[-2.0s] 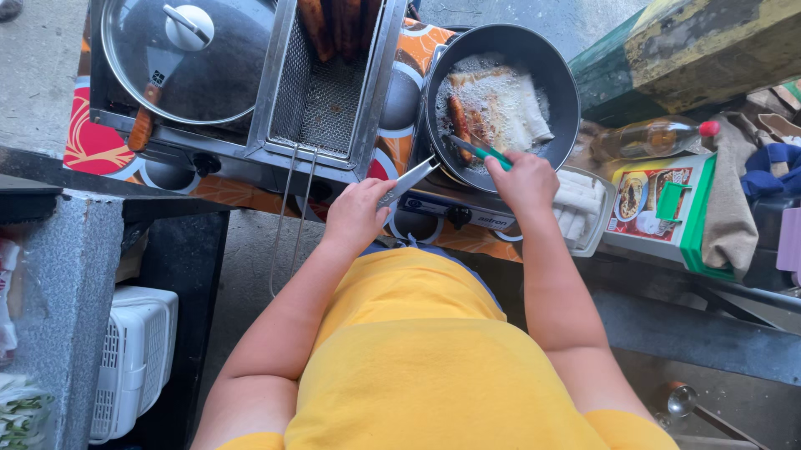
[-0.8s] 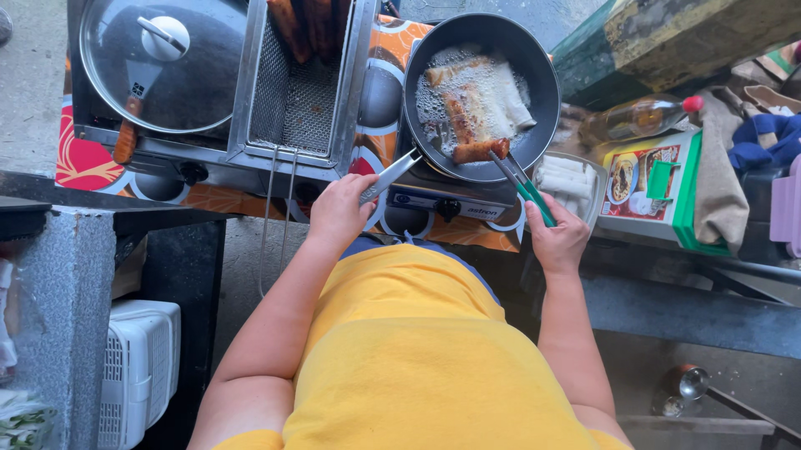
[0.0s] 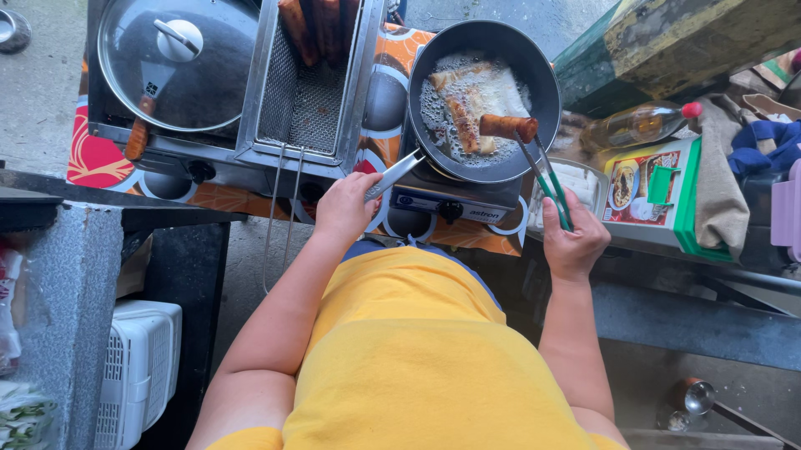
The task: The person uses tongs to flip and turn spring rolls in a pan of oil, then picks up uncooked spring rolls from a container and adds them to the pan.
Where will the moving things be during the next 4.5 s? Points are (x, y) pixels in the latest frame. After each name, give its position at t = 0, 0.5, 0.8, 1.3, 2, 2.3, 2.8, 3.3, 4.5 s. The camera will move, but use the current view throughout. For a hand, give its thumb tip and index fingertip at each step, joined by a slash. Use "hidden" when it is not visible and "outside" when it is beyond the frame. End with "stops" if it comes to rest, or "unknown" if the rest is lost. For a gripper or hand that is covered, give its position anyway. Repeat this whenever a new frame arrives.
green-handled metal tongs: (549, 184) (553, 178) (551, 172) (544, 156) (344, 39) (339, 23) (479, 159) (471, 167) (468, 166)
dark brown spring roll: (508, 126) (514, 110) (515, 100) (509, 107) (315, 55) (318, 47) stops
golden spring roll: (463, 124) (463, 124) (463, 124) (463, 124) (463, 128) (463, 130) (463, 133) (449, 141) (439, 140)
right hand: (547, 199)/(561, 186) (547, 191)/(564, 177) (545, 188)/(565, 172) (550, 174)/(556, 166) (349, 40)/(360, 33) (349, 29)/(361, 18) (478, 171)/(494, 162) (473, 182)/(484, 171) (470, 175)/(481, 167)

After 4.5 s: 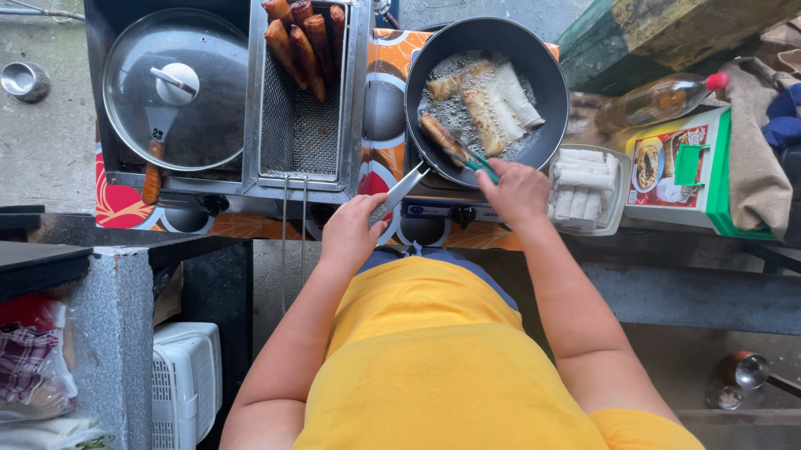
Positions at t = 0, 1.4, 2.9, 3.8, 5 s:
green-handled metal tongs: (476, 162) (520, 141) (531, 133) (538, 143) (475, 169)
pale spring roll: (519, 98) (519, 98) (505, 109) stops
left hand: (385, 224)/(385, 196) (383, 226)/(383, 197) (382, 226)/(382, 196) (445, 212)/(444, 203) (473, 184)/(484, 185)
right hand: (478, 172)/(489, 161) (517, 147)/(532, 135) (532, 142)/(540, 138) (531, 154)/(553, 135) (589, 187)/(585, 175)

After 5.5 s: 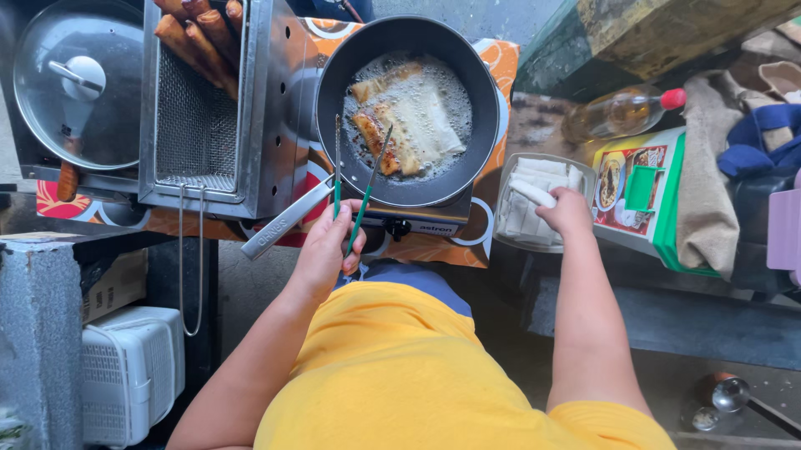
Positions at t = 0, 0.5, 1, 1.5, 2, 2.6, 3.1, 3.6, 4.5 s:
green-handled metal tongs: (352, 194) (325, 198) (309, 206) (319, 207) (387, 185) (477, 138) (465, 132) (464, 131) (455, 165)
white spring roll: (533, 193) (505, 123) (433, 71) (440, 83) (428, 103) (428, 103) (441, 97) (445, 103) (445, 103)
left hand: (344, 206)/(364, 208) (316, 205)/(339, 208) (297, 217)/(323, 219) (307, 213)/(332, 217) (375, 194)/(403, 191) (303, 237)/(297, 208) (287, 240)/(286, 216) (290, 240)/(284, 210) (294, 237)/(289, 213)
right hand: (538, 211)/(550, 194) (519, 171)/(525, 135) (453, 101)/(453, 84) (465, 99)/(461, 94) (397, 207)/(381, 196) (470, 150)/(494, 138) (461, 142)/(479, 137) (465, 143)/(481, 134) (455, 177)/(471, 165)

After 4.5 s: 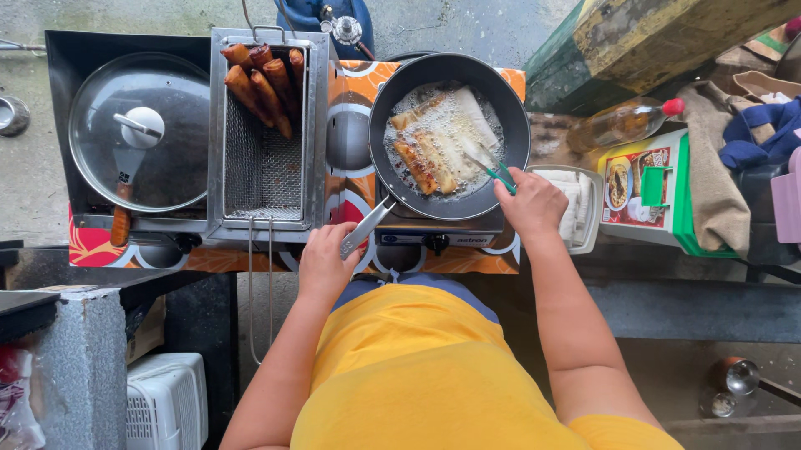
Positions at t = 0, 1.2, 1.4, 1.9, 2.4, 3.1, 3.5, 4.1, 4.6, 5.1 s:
green-handled metal tongs: (496, 171) (465, 196) (459, 197) (453, 197) (457, 192) (452, 193) (452, 193) (454, 189) (462, 186) (467, 188)
right hand: (498, 181)/(509, 169) (468, 208)/(476, 197) (462, 211)/(472, 198) (457, 211)/(468, 201) (465, 202)/(477, 193) (456, 205)/(466, 191) (457, 205)/(467, 191) (458, 201)/(468, 188) (463, 200)/(476, 187) (471, 197)/(483, 187)

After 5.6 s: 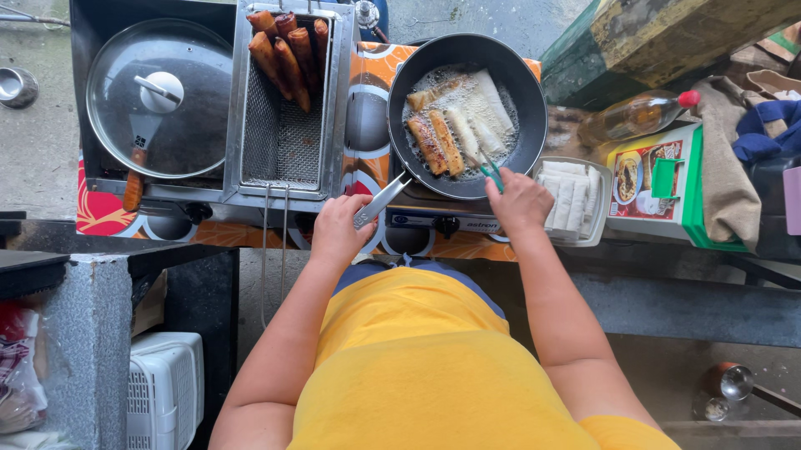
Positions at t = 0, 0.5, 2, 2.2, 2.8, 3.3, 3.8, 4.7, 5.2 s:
green-handled metal tongs: (489, 170) (506, 166) (502, 165) (502, 163) (508, 154) (514, 157) (528, 154) (501, 152) (506, 149)
right hand: (489, 180)/(502, 176) (510, 176)/(523, 175) (501, 177)/(516, 163) (503, 176)/(516, 164) (525, 165)/(531, 162) (524, 166)/(536, 164) (531, 166)/(542, 161) (505, 163)/(517, 151) (510, 164)/(523, 153)

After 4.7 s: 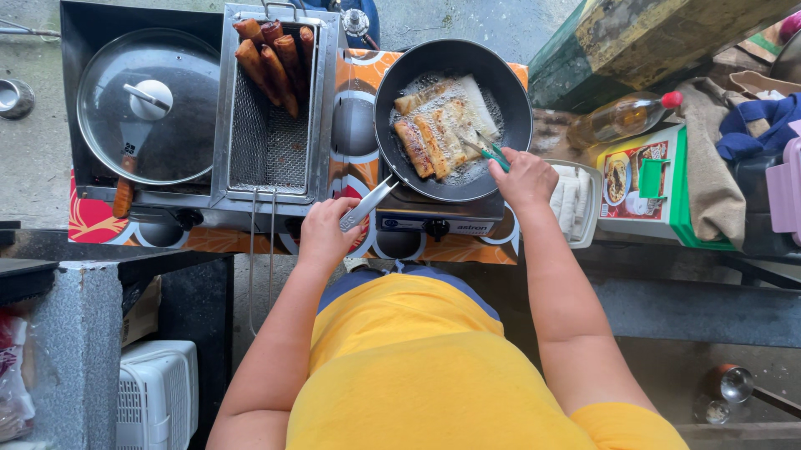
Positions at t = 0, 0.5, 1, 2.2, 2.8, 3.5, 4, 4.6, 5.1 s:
green-handled metal tongs: (487, 151) (492, 149) (504, 140) (504, 139) (507, 137) (502, 137) (468, 100) (453, 98) (451, 91)
white spring roll: (479, 109) (479, 109) (480, 109) (475, 120) (477, 118) (477, 127) stops
right hand: (492, 162)/(503, 150) (495, 163)/(508, 152) (501, 150)/(517, 141) (508, 148)/(519, 140) (509, 147)/(523, 137) (507, 146)/(519, 138) (473, 113)/(475, 92) (464, 113)/(464, 94) (466, 104)/(464, 84)

